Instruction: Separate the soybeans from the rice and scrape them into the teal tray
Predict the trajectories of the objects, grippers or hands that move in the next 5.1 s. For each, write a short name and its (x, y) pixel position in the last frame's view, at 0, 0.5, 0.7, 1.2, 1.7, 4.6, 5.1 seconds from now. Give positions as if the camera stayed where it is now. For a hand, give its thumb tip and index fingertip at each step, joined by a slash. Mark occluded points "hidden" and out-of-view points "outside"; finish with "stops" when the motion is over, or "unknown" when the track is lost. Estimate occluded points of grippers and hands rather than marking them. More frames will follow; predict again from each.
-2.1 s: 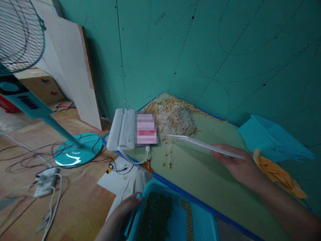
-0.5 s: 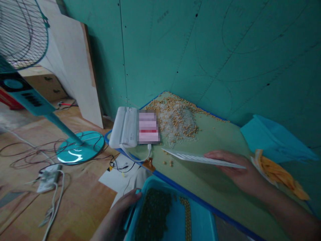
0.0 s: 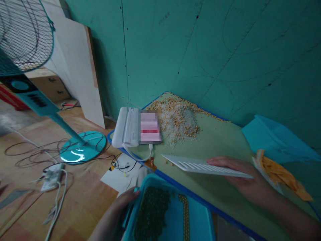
white slotted plastic scraper: (208, 168) (210, 170) (211, 165) (209, 166) (209, 173) (201, 119) (210, 116)
left hand: (140, 191)/(148, 187) (139, 191)/(147, 187) (140, 191)/(147, 186) (139, 191)/(147, 187) (137, 189)/(144, 186) (140, 187)/(140, 182) (140, 186)/(141, 181)
right hand: (220, 172)/(209, 166) (221, 175)/(210, 170) (218, 172)/(211, 169) (215, 173)/(209, 174) (216, 181)/(207, 179) (206, 127)/(205, 125) (213, 123)/(214, 118)

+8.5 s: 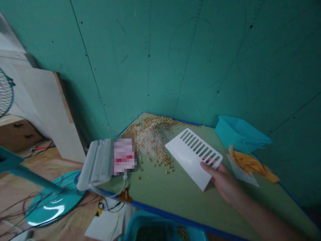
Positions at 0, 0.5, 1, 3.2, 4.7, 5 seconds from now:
white slotted plastic scraper: (194, 156) (198, 157) (196, 162) (195, 195) (200, 196) (199, 195)
right hand: (201, 162)/(200, 159) (208, 160)/(206, 157) (206, 164)/(204, 161) (213, 203)/(206, 199) (214, 206)/(211, 203) (214, 204)/(210, 201)

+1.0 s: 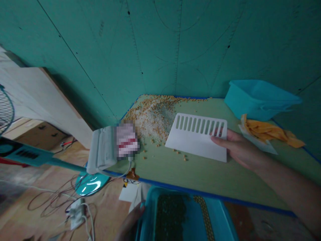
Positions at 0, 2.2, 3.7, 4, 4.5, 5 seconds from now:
white slotted plastic scraper: (199, 137) (198, 169) (204, 169) (202, 168) (201, 168) (208, 169)
teal tray with beans: (186, 218) hidden outside outside outside (174, 213)
right hand: (210, 137)/(208, 135) (218, 175)/(210, 171) (219, 178)/(216, 174) (218, 176)/(215, 173) (218, 178)/(213, 171) (220, 174)/(212, 168)

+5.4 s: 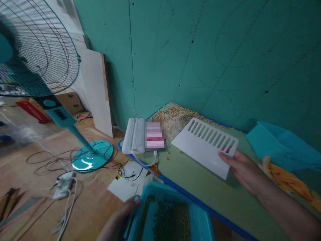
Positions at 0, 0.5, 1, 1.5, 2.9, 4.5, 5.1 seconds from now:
white slotted plastic scraper: (207, 146) (199, 142) (198, 147) (195, 153) (201, 172) (224, 155) (225, 159)
teal tray with beans: (172, 218) (161, 212) (157, 212) (159, 210) (165, 214) (173, 215) (174, 216)
left hand: (141, 198)/(145, 199) (134, 191)/(139, 190) (132, 191)/(134, 192) (133, 189)/(134, 189) (139, 188)/(143, 188) (147, 194)/(149, 185) (147, 193)/(150, 182)
right hand: (218, 152)/(214, 150) (208, 147)/(206, 144) (208, 151)/(204, 148) (207, 158)/(202, 156) (216, 179)/(207, 177) (236, 162)/(234, 159) (237, 166)/(233, 164)

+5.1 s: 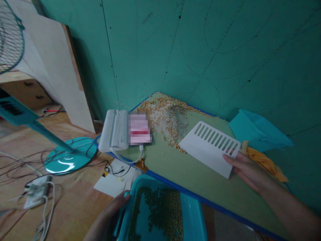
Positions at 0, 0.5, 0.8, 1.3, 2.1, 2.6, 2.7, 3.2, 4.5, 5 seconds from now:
white slotted plastic scraper: (211, 148) (211, 149) (210, 151) (208, 151) (203, 169) (205, 173) (209, 162) (202, 136) (203, 142) (205, 139)
teal tray with beans: (162, 213) (164, 214) (166, 214) (167, 215) (171, 216) (173, 216) (173, 217) (174, 214) (184, 218) (185, 224)
left hand: (132, 194)/(136, 181) (133, 194)/(135, 182) (134, 195)/(137, 186) (138, 198)/(141, 188) (142, 194)/(145, 188) (142, 195)/(147, 189) (141, 194)/(147, 189) (142, 193)/(138, 196) (150, 195)/(149, 190) (150, 200)/(148, 193)
right hand: (222, 154)/(218, 152) (223, 155)/(217, 152) (223, 157)/(216, 153) (222, 158)/(216, 157) (220, 174)/(209, 172) (225, 178)/(217, 177) (228, 169)/(220, 166) (215, 139)/(214, 135) (216, 145)/(215, 141) (217, 144)/(218, 140)

